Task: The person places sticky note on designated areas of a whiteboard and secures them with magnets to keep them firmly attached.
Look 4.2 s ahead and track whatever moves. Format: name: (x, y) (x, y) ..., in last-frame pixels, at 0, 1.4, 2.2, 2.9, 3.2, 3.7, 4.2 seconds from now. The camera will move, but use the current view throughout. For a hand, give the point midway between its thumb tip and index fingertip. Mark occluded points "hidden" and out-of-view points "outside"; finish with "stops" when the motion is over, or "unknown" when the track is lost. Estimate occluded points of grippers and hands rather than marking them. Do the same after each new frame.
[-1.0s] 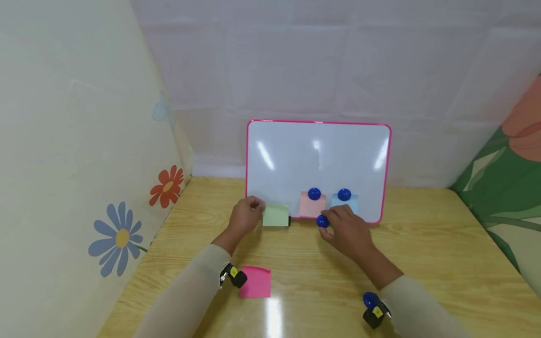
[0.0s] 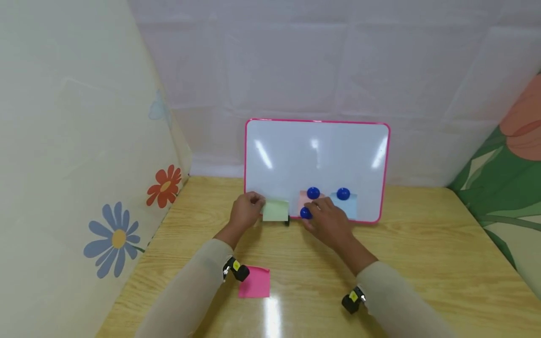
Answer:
round blue magnet: (305, 213) (287, 203) (281, 198) (277, 197) (276, 195) stops
right hand: (295, 214) (277, 203) (272, 199) (269, 197) (268, 195) stops

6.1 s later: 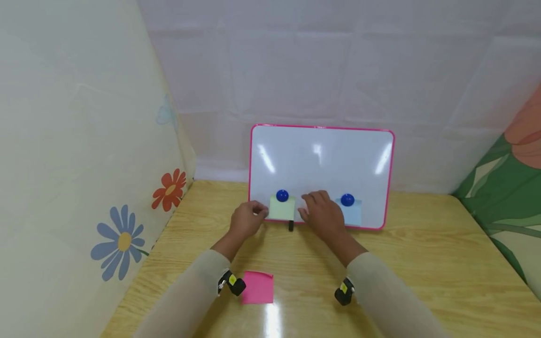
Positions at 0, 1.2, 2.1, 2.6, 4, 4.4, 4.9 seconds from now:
hot pink sticky note: (258, 288) (258, 288) (258, 288) (258, 288) (261, 278) (261, 280) (270, 273)
left hand: (258, 211) (255, 239) (251, 250) (248, 261) (235, 273) (237, 268) (247, 258)
right hand: (292, 203) (309, 228) (324, 236) (334, 249) (364, 300) (368, 313) (366, 313)

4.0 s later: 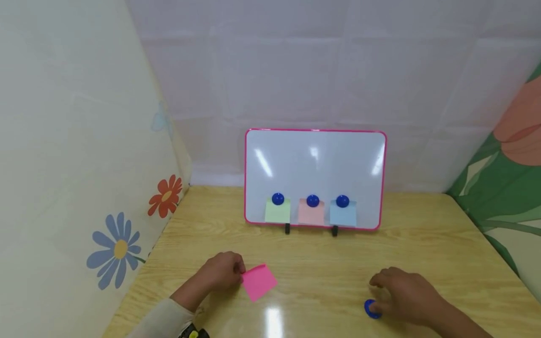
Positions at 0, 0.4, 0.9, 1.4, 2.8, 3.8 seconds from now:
hot pink sticky note: (259, 282) (258, 284) (267, 276) (279, 260) (303, 225) (305, 204)
round blue magnet: (372, 308) (372, 308) (372, 308) (371, 306) (352, 235) (340, 212)
left hand: (232, 277) (234, 272) (244, 261) (258, 247) (282, 211) (285, 191)
right hand: (361, 300) (365, 314) (363, 313) (360, 310) (342, 238) (331, 215)

